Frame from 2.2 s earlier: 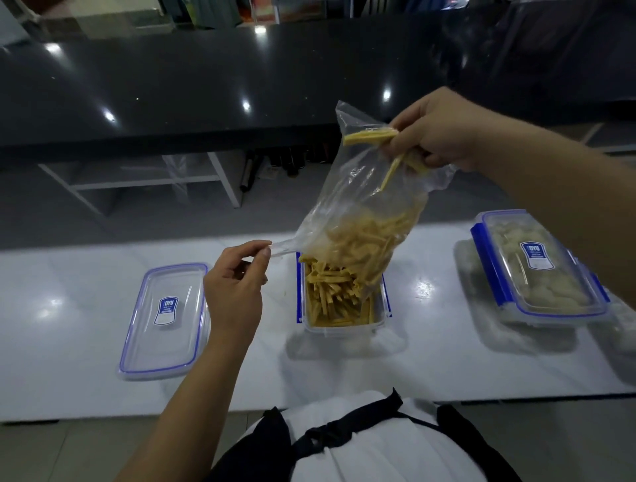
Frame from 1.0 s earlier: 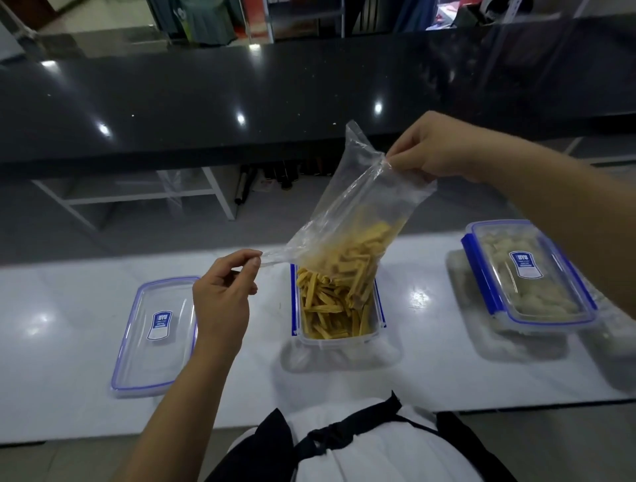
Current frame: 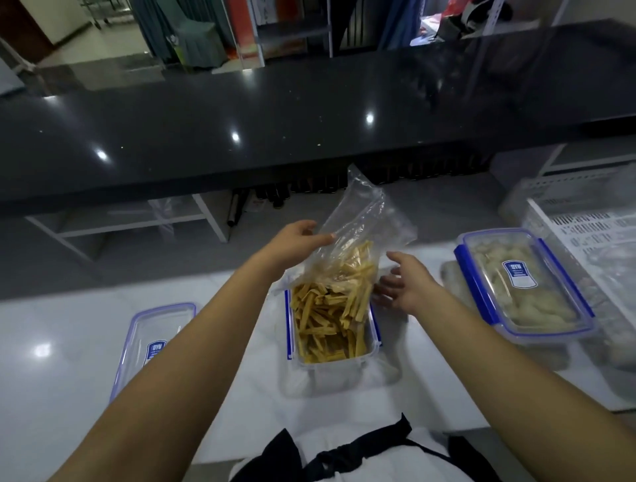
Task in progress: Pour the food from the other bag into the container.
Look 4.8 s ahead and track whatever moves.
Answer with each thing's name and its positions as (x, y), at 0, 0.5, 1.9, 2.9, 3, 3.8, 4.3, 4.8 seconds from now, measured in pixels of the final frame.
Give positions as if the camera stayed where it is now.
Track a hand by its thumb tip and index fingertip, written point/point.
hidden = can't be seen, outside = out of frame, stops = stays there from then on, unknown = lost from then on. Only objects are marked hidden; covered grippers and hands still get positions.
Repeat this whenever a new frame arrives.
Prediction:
clear plastic bag: (356, 231) (345, 224) (329, 230) (322, 229) (321, 233) (316, 203) (323, 205) (320, 199)
left hand: (335, 236)/(318, 223) (305, 223)/(309, 222) (280, 267)/(283, 264) (261, 270)/(266, 264) (259, 267)/(264, 261) (243, 250)/(250, 242) (246, 237)/(254, 229) (238, 229)/(248, 219)
right hand: (381, 253)/(383, 268) (384, 239)/(380, 237) (360, 265)/(354, 266) (361, 255)/(355, 257) (355, 261)/(348, 264) (358, 238)/(351, 238) (366, 241)/(361, 242) (369, 226)/(364, 226)

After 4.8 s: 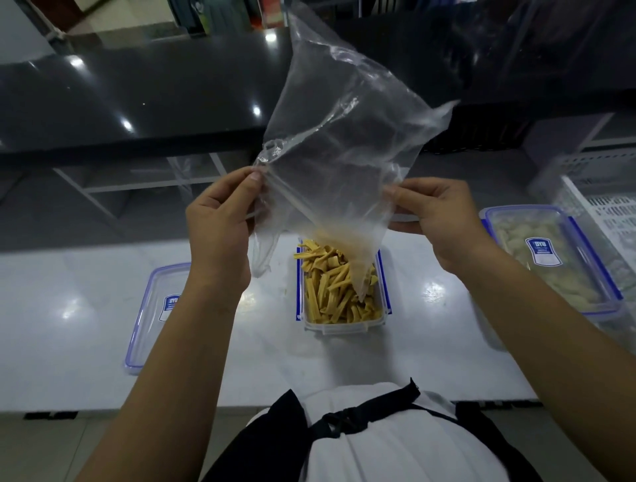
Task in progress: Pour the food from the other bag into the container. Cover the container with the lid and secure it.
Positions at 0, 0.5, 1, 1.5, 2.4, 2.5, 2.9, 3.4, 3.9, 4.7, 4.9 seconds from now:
clear plastic bag: (338, 154) (368, 176) (514, 259) outside outside stops
clear lid with blue rim: (167, 313) (167, 313) (167, 313) (167, 313) (167, 313) (167, 313) (167, 313) (167, 313) (174, 311) (261, 268) (274, 263)
left hand: (254, 179)/(264, 169) (286, 200)/(281, 182) (430, 250)/(438, 228) outside outside outside (440, 364)/(386, 302) (199, 388)/(153, 358) (205, 340)/(152, 302) (223, 273)/(237, 236) (259, 272)/(268, 233)
right hand: (387, 186)/(382, 187) (425, 188)/(425, 194) (589, 254)/(593, 265) outside outside outside (477, 337)/(469, 274) (274, 425)/(270, 361) (218, 337)/(216, 293) (289, 256)/(290, 232) (258, 262)/(301, 214)

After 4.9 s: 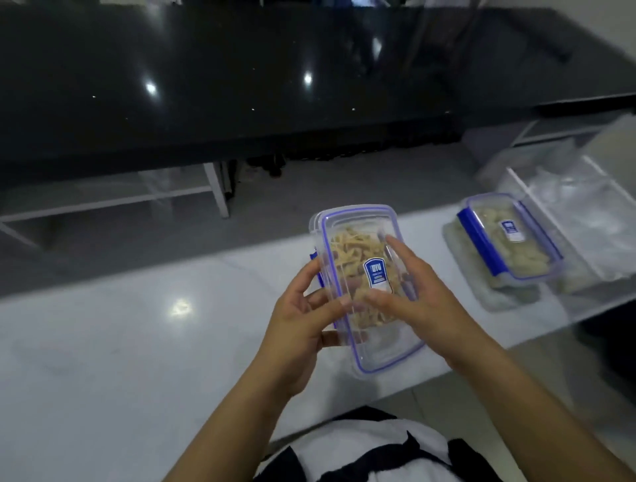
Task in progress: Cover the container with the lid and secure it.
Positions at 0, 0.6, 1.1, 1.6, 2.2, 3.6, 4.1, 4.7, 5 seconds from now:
clear container with blue latches for yellow sticks: (358, 276) (358, 276) (358, 276) (351, 292) (352, 289) (354, 290) (357, 288) (343, 278) (343, 276)
clear lid with blue rim: (371, 285) (392, 294) (384, 283) (399, 290) (392, 306) (412, 316) (416, 353) (391, 311) (380, 303)
left hand: (356, 298)/(340, 254) (311, 286)/(301, 269) (328, 298)/(328, 278) (337, 316)/(332, 293) (338, 319)/(333, 295) (337, 319)/(332, 296) (338, 320)/(330, 296) (330, 309)/(322, 285) (328, 308)/(321, 285)
right hand: (362, 289)/(377, 231) (361, 336)/(402, 256) (357, 316)/(385, 251) (372, 327)/(399, 255) (363, 344)/(387, 276) (393, 362)/(410, 287) (394, 406)/(405, 325) (373, 353)/(387, 283) (363, 349)/(376, 277)

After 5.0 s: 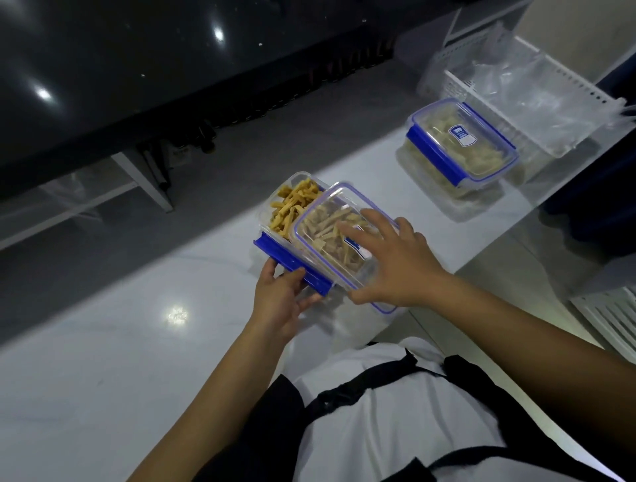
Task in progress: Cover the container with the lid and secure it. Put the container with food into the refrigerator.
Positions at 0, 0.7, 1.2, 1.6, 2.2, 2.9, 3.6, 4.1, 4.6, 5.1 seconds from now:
yellow food sticks: (313, 227) (307, 219) (307, 219) (307, 219) (307, 219) (326, 240) (317, 249) (339, 308) outside outside
clear container with blue latches for yellow sticks: (311, 233) (310, 232) (310, 232) (314, 237) (317, 230) (323, 248) (321, 248) (353, 295) (560, 314) outside
clear lid with blue rim: (353, 246) (371, 270) (314, 217) (321, 229) (321, 224) (319, 242) (319, 240) (353, 284) (556, 307) outside
left hand: (305, 268)/(291, 248) (306, 267)/(291, 249) (302, 268)/(291, 247) (299, 264)/(293, 245) (306, 238)/(281, 223) (293, 251)/(269, 231) (292, 252)/(267, 232) (318, 293)/(307, 263) (523, 299)/(503, 255) outside
right hand: (348, 295)/(341, 222) (370, 322)/(357, 249) (296, 262)/(295, 204) (311, 269)/(311, 218) (316, 248)/(310, 215) (342, 223)/(345, 208) (340, 220)/(344, 205) (393, 280)/(388, 283) (623, 336)/(592, 317) outside

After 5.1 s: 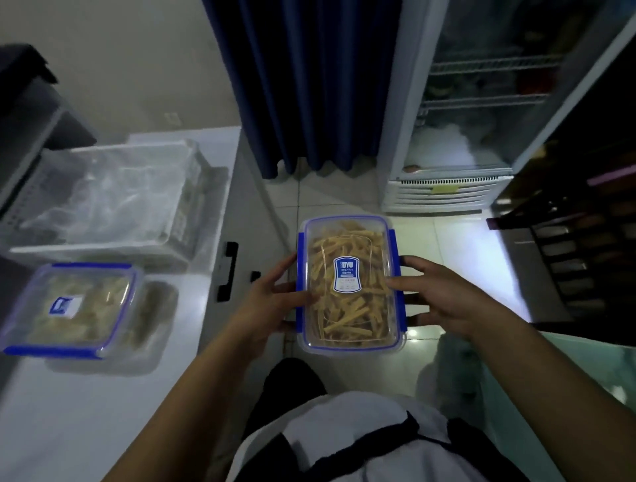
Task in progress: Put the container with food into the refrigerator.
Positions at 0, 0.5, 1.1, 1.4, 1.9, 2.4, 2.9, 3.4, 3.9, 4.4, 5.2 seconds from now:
yellow food sticks: (350, 288) (414, 161) (518, 108) (548, 93) (550, 125) (566, 164) outside (634, 219) (518, 113) (511, 63) (513, 35)
clear container with blue latches for yellow sticks: (350, 287) (416, 194) (503, 141) (527, 129) (535, 153) (560, 187) (625, 278) (607, 238) (506, 133) (504, 80) (506, 44)
clear lid with blue rim: (349, 281) (418, 190) (506, 136) (530, 125) (536, 148) (565, 180) outside (612, 233) (508, 128) (505, 75) (506, 37)
glass refrigerator door: (492, 84) (492, 84) (492, 84) (483, 62) (486, 67) (567, 92) (612, 114) outside stops
left hand: (314, 299)/(302, 253) (387, 168)/(393, 139) (452, 29)/(428, 19) (455, 3)/outside (445, 12)/(432, 5) (541, 94)/(536, 72) outside (596, 191)/(602, 188) (502, 107)/(485, 116) (490, 71)/(484, 75) (520, 42)/(519, 26)
right hand: (379, 280)/(385, 260) (437, 181)/(444, 181) (531, 127)/(537, 122) (556, 116)/(562, 111) (564, 145)/(570, 144) (581, 181)/(590, 187) outside outside (554, 108)/(555, 102) (519, 76)/(532, 50) (530, 43)/(528, 31)

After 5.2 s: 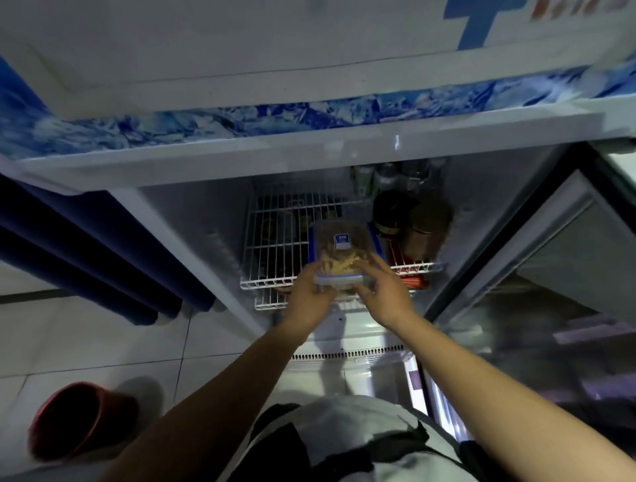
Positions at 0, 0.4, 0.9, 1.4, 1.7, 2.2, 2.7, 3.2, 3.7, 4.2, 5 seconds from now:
yellow food sticks: (343, 253) (344, 234) stops
clear container with blue latches for yellow sticks: (343, 253) (344, 235) stops
clear lid with blue rim: (343, 244) (344, 225) (339, 228) stops
left hand: (336, 290)/(332, 264) (337, 300)/(333, 252) (345, 302)/(337, 255) (227, 453)/(192, 400) outside outside unknown
right hand: (353, 286)/(353, 263) (355, 291)/(359, 251) (357, 300)/(362, 254) (235, 403)/(238, 353) outside outside unknown

